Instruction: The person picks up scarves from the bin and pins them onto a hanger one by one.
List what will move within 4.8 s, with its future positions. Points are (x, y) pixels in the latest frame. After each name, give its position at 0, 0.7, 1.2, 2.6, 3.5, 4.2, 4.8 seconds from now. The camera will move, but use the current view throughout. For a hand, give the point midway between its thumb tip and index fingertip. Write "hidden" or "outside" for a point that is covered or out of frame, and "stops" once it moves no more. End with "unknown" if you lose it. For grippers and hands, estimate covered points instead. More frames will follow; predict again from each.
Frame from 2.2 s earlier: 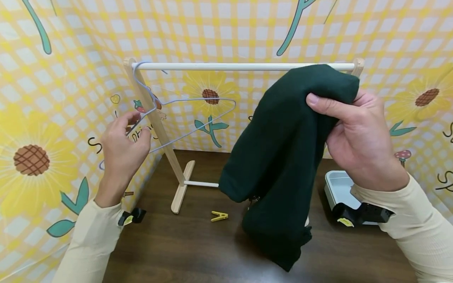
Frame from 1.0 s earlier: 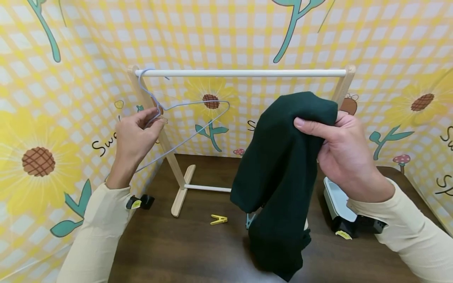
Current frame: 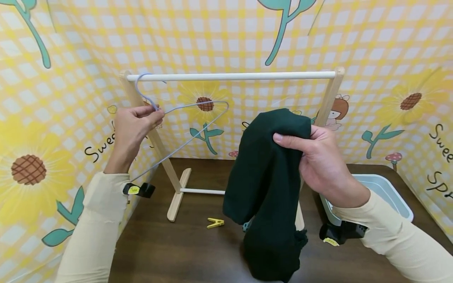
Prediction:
light blue wire hanger: (163, 126) (165, 126) (165, 126) (158, 119) (167, 136) (183, 142) (189, 140)
dark green scarf: (268, 191) (271, 195) (273, 198) (274, 201) (271, 198) (268, 186) (265, 179)
left hand: (157, 111) (162, 116) (163, 114) (153, 107) (163, 125) (178, 131) (185, 129)
right hand: (267, 132) (269, 139) (270, 143) (270, 144) (269, 141) (271, 128) (275, 114)

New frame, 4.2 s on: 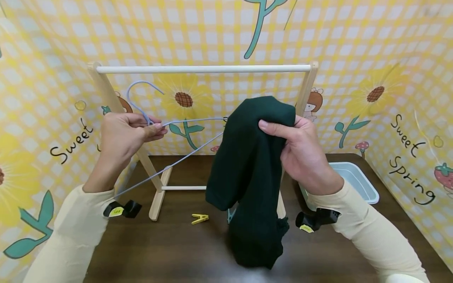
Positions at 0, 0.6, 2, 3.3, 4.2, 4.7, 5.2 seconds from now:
light blue wire hanger: (162, 138) (169, 136) (187, 141) (187, 138) (202, 140) (204, 142) (210, 150)
dark green scarf: (251, 178) (248, 171) (237, 171) (227, 173) (230, 195) (230, 202) (232, 201)
left hand: (156, 126) (164, 124) (184, 134) (183, 139) (200, 129) (202, 129) (206, 138)
right hand: (253, 120) (255, 105) (247, 95) (231, 94) (223, 132) (221, 139) (233, 134)

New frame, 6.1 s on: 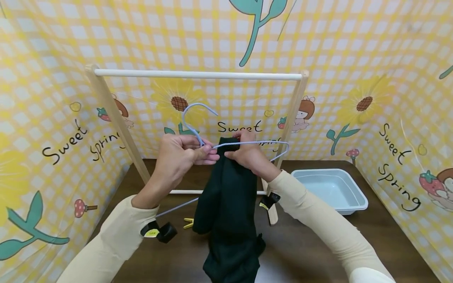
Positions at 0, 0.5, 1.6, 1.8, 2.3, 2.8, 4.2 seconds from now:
light blue wire hanger: (210, 155) (207, 154) (214, 153) (217, 153) (221, 155) (223, 157) (222, 165)
dark green scarf: (229, 209) (228, 221) (230, 228) (230, 227) (231, 227) (224, 224) (218, 232)
left hand: (205, 145) (204, 143) (212, 141) (215, 142) (218, 145) (221, 150) (221, 160)
right hand: (221, 144) (215, 160) (200, 188) (200, 191) (202, 187) (207, 172) (216, 167)

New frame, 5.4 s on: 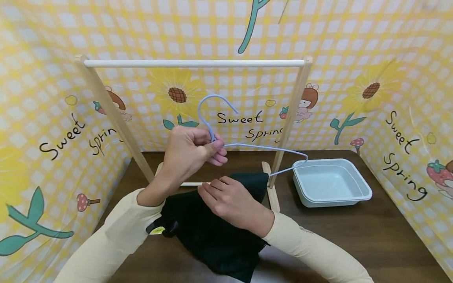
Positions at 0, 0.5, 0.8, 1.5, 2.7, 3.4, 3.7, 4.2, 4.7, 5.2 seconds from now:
light blue wire hanger: (219, 153) (224, 156) (226, 158) (226, 162) (203, 133) (193, 130) (194, 138) (198, 143) (205, 141) (208, 147)
dark green scarf: (219, 226) (218, 223) (219, 222) (217, 222) (207, 198) (200, 198) (210, 203) (221, 200) (218, 200) (227, 202)
left hand: (216, 148) (222, 150) (224, 154) (226, 159) (202, 126) (193, 122) (194, 131) (200, 135) (207, 132) (209, 140)
right hand: (196, 188) (199, 185) (204, 180) (212, 168) (242, 176) (222, 185) (235, 176) (257, 162) (215, 185) (186, 180)

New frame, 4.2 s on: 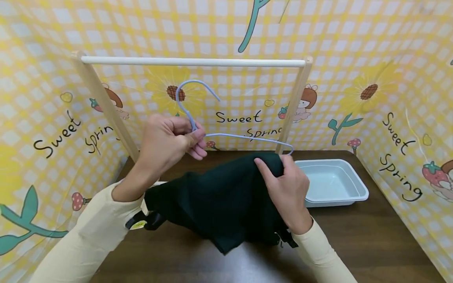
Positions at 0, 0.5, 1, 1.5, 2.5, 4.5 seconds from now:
light blue wire hanger: (197, 142) (205, 140) (208, 146) (222, 151) (229, 151) (233, 160)
dark green scarf: (220, 200) (217, 200) (226, 201) (225, 207) (234, 211) hidden
left hand: (200, 134) (207, 132) (209, 139) (219, 146) (229, 145) (231, 158)
right hand: (257, 162) (215, 185) (185, 179) (202, 167) (174, 196) unknown

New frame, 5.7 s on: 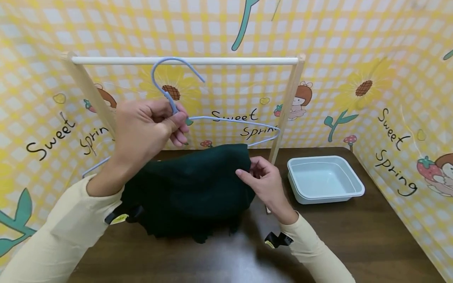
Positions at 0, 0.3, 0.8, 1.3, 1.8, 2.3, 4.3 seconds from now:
light blue wire hanger: (178, 127) (173, 124) (168, 127) (167, 136) (165, 141) (170, 148) (135, 116)
dark green scarf: (190, 191) (181, 193) (175, 194) (176, 204) (177, 208) (180, 211) (164, 187)
left hand: (181, 118) (176, 116) (171, 119) (165, 132) (163, 135) (167, 144) (132, 111)
right hand: (235, 167) (223, 168) (212, 174) (213, 184) (212, 190) (209, 174) (237, 190)

